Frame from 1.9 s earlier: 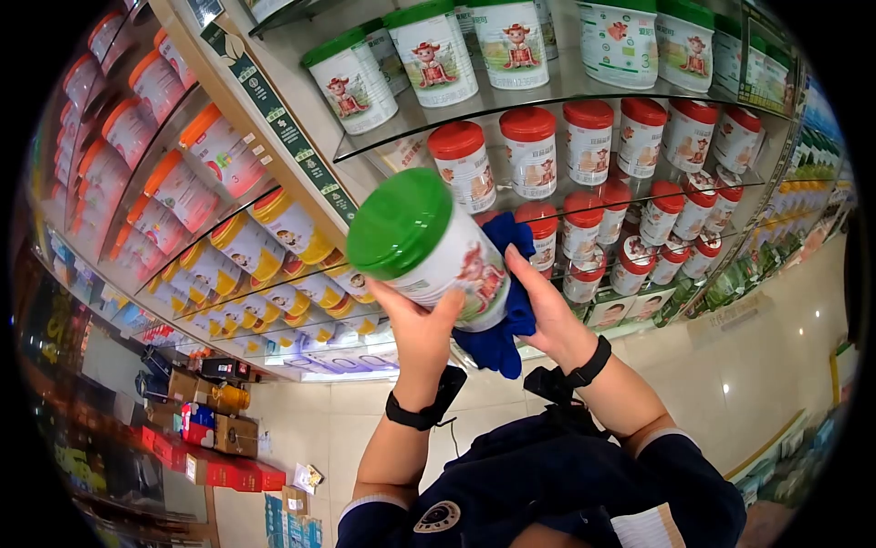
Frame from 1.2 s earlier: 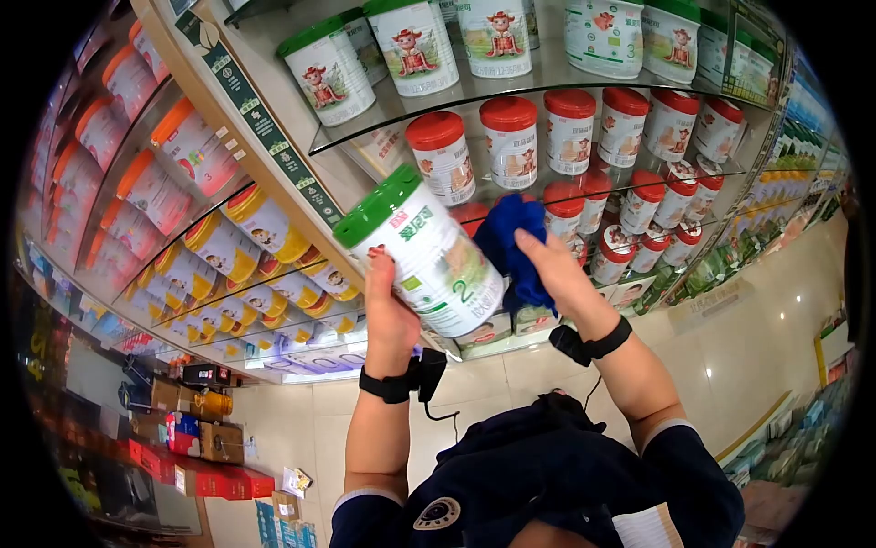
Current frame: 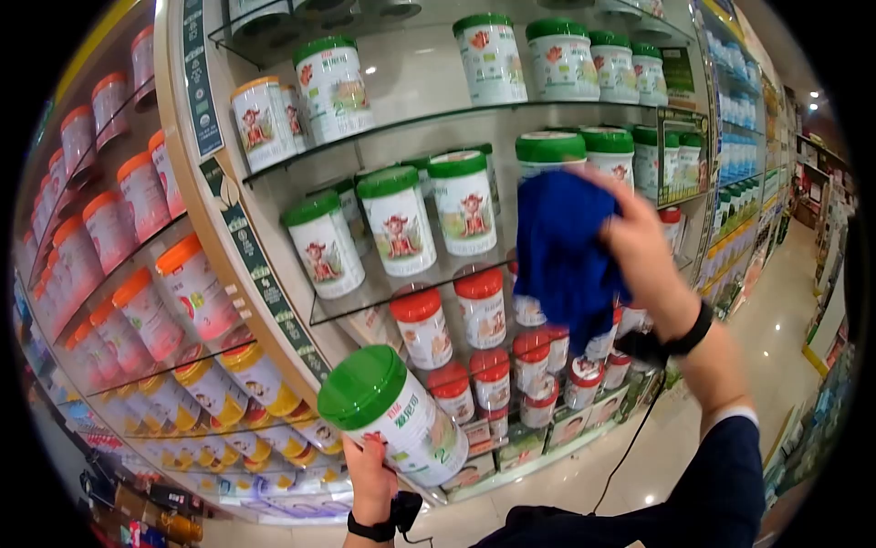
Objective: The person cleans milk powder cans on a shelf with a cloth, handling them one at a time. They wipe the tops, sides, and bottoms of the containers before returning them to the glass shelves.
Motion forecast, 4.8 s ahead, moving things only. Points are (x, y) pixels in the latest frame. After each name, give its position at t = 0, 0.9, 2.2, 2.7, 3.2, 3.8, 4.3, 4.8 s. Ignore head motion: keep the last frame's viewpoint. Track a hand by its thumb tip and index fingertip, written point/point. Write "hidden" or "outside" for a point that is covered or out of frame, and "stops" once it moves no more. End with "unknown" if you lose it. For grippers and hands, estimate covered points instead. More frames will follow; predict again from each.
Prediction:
blue cleaning cloth: (567, 253) (423, 109) (426, 107) (506, 143) (600, 291) (588, 304) (578, 315) (563, 323)
white milk powder can with plain green lid: (394, 415) (374, 390) (364, 453) (313, 176) (438, 44) (427, 65) (416, 72) (416, 76)
left hand: (369, 430)/(362, 405) (349, 400)/(346, 385) (343, 468)/(332, 447) (251, 160)/(268, 144) (441, 6)/(437, 24) (426, 30)/(409, 54) (412, 57)/(386, 74) (341, 68)/(296, 87)
right hand: (590, 229)/(566, 169) (398, 116)/(412, 113) (400, 117)/(415, 99) (513, 151)/(508, 131) (610, 285)/(595, 275) (599, 301)/(578, 290) (588, 313)/(567, 303) (572, 320)/(553, 312)

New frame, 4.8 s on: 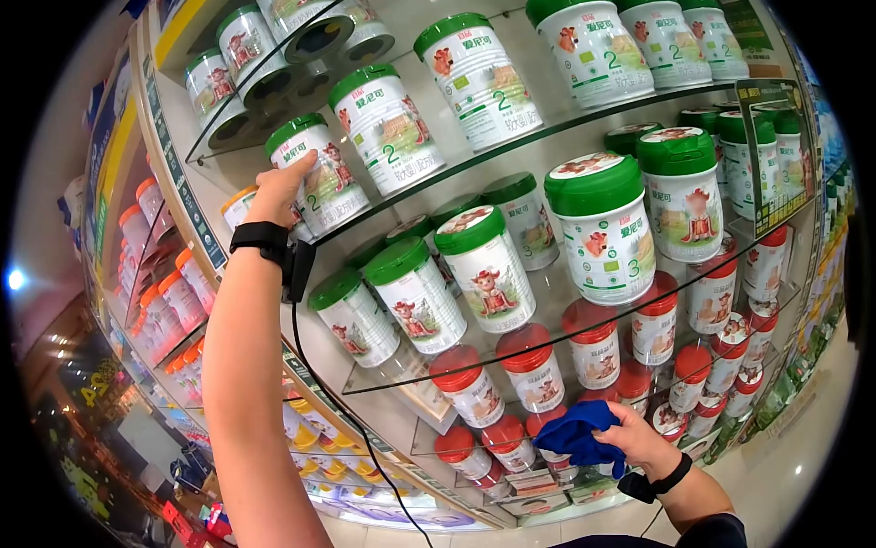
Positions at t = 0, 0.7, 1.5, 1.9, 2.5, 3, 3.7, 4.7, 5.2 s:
blue cleaning cloth: (582, 434) (578, 436) (580, 439) (478, 446) (388, 533) (438, 536) (479, 503) (506, 503) (567, 534)
white milk powder can with plain green lid: (318, 174) (318, 174) (219, 236) (415, 481) (398, 536) (410, 497) (434, 529) (485, 523) (451, 493)
left hand: (311, 150)/(289, 171) (327, 153)/(324, 160) (202, 226)/(205, 196) (434, 519)/(366, 463) outside/(397, 514) (387, 504)/(395, 486) (402, 535)/(415, 510) (460, 531)/(471, 506) (415, 492)/(441, 471)
right hand: (592, 434)/(576, 417) (589, 430)/(576, 418) (614, 410)/(574, 402) (478, 473)/(473, 439) outside outside/(429, 540) (466, 494)/(475, 478) (492, 515)/(500, 480) (563, 537)/(577, 505)

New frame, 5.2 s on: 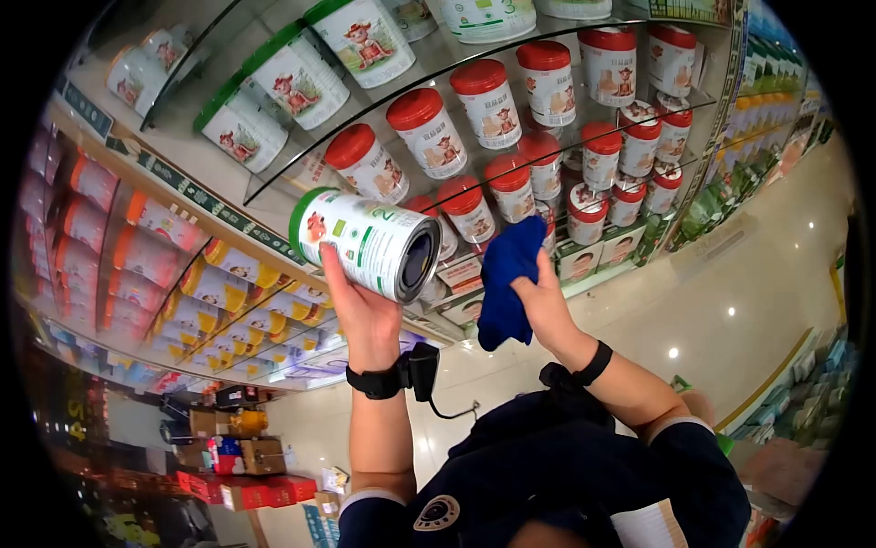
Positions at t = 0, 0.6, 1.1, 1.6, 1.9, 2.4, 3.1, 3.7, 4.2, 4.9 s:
blue cleaning cloth: (509, 281) (442, 314) (404, 278) (328, 328) (128, 133) (202, 27) (189, 40) (203, 14) (212, 55) (440, 209)
white milk powder can with plain green lid: (365, 245) (364, 280) (321, 289) (212, 328) (198, 348) (209, 351) (219, 338) (227, 337) (194, 315) (124, 23)
left hand: (325, 246)/(349, 221) (308, 288)/(340, 251) (283, 302)/(307, 262) (192, 350)/(199, 313) (190, 376)/(191, 345) (209, 369)/(205, 351) (219, 359)/(214, 342) (224, 354)/(220, 334) (192, 343)/(184, 320) unknown
right hand: (506, 283)/(509, 245) (456, 357)/(445, 350) (413, 301)/(392, 274) (328, 338)/(320, 298) (117, 131)/(105, 87) (176, 46)/(183, 19) (187, 47)/(192, 43) (170, 11)/(179, 8) (178, 76)/(183, 49) (445, 191)/(426, 159)

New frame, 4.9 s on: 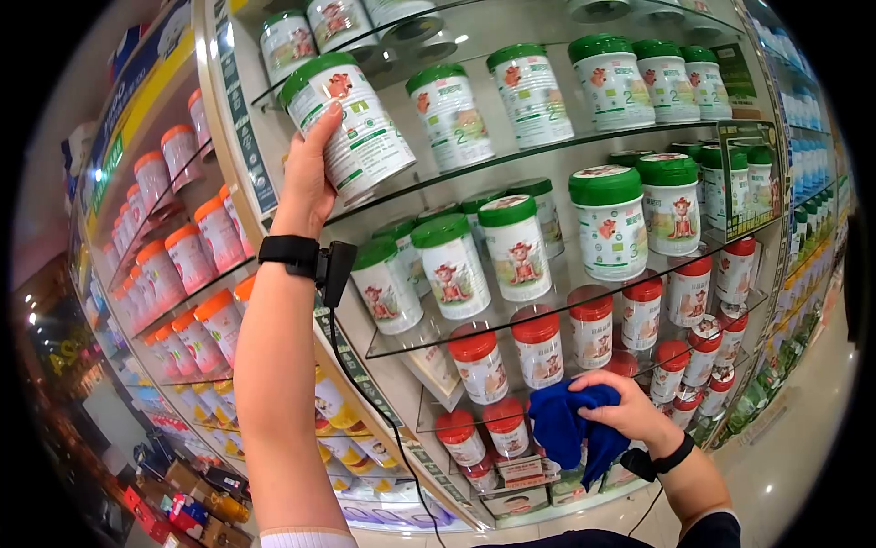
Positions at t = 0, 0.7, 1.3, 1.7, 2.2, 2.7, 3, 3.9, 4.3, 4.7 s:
blue cleaning cloth: (575, 427) (605, 422) (606, 425) (599, 428) (601, 432) (594, 434) (583, 440) (572, 438) (493, 392) (398, 409)
white milk powder can with plain green lid: (348, 126) (375, 134) (386, 138) (386, 138) (386, 142) stops
small white can with yellow lid: (309, 179) (309, 179) (309, 179) (309, 179) (309, 179) (309, 179) (314, 182) (275, 198) (414, 410) (397, 429)
left hand: (334, 110)/(342, 109) (361, 116)/(360, 124) (375, 130)/(362, 140) (418, 147)/(336, 121) (396, 160)/(351, 136) (308, 143)/(277, 140) (325, 173)/(278, 156) (301, 195)/(254, 174) (429, 426)/(383, 384) (423, 440)/(399, 397)
right hand: (582, 414)/(574, 388) (610, 413)/(601, 390) (610, 416)/(602, 396) (602, 419)/(593, 400) (603, 423)/(594, 404) (596, 422)/(588, 404) (586, 429)/(577, 412) (585, 419)/(569, 407) (503, 396)/(503, 356) (409, 441)/(390, 407)

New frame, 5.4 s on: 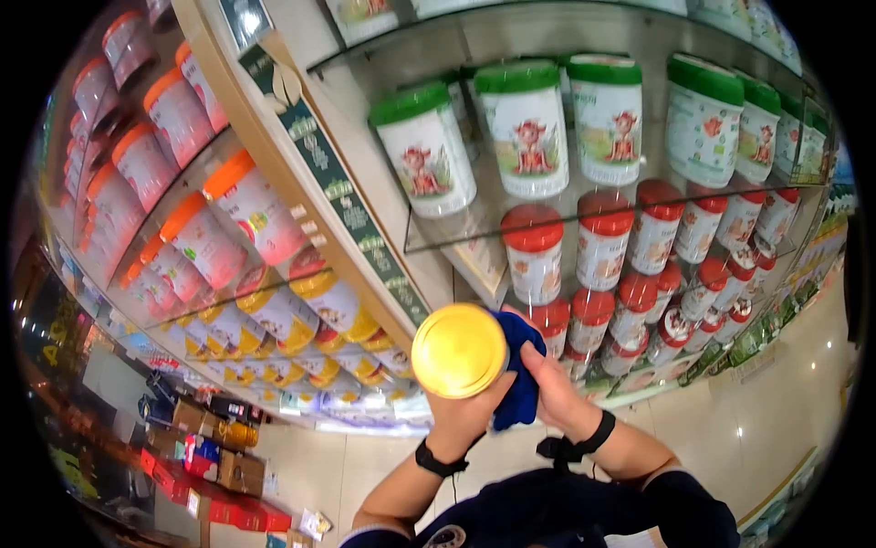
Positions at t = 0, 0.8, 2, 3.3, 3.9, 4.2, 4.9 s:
blue cleaning cloth: (517, 370) (381, 9) (527, 221) (680, 352) (676, 356) (654, 364) (650, 355)
small white can with yellow lid: (461, 355) (347, 398) (228, 294) (335, 0) outside stops
left hand: (505, 377)/(469, 333) (374, 416)/(322, 386) (256, 323)/(201, 269) outside (600, 346)/(604, 343) (626, 355)/(640, 344) (663, 375)/(654, 338)
right hand: (525, 340)/(503, 316) outside (569, 111)/(497, 115) (699, 315)/(673, 317) (699, 334)/(669, 330) (670, 342)/(667, 315) (657, 343)/(634, 341)

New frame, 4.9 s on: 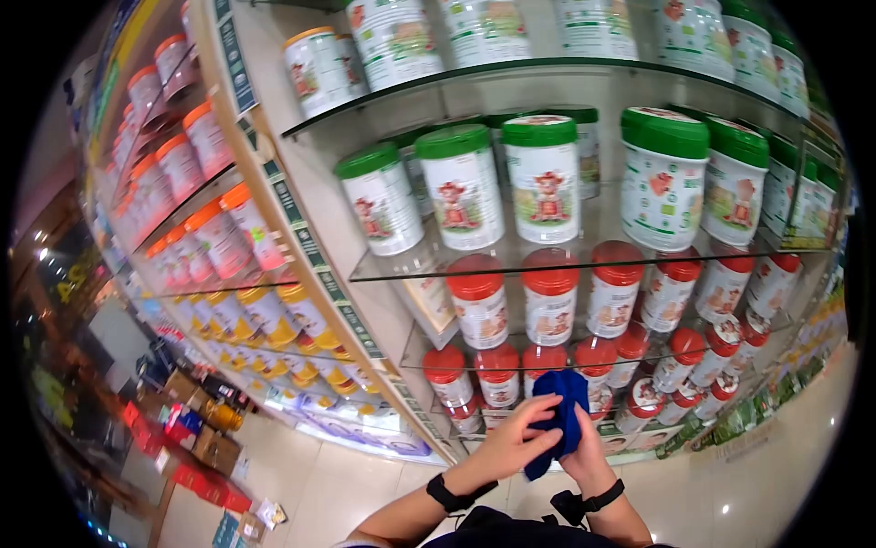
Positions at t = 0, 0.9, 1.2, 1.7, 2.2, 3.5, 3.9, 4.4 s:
blue cleaning cloth: (557, 415) (581, 439) (592, 438) (604, 442) (640, 376) (580, 436) (553, 411) (568, 414)
white can with cartoon sticker on green lid: (542, 179) (545, 177) (544, 176) (554, 173) (580, 417) (522, 386) (484, 384) (448, 378)
left hand: (554, 436)/(556, 398) (572, 193)/(495, 155) (586, 171)/(492, 145) (590, 169)/(530, 136) (578, 463)/(569, 378) (525, 408)/(508, 368) (460, 371)/(486, 357) (405, 358)/(438, 347)
right hand: (575, 406)/(553, 399) (604, 430)/(585, 412) (615, 433)/(596, 411) (632, 433)/(611, 419) (635, 405)/(640, 355) (560, 469)/(589, 430) (534, 437)/(572, 389) (553, 431)/(578, 406)

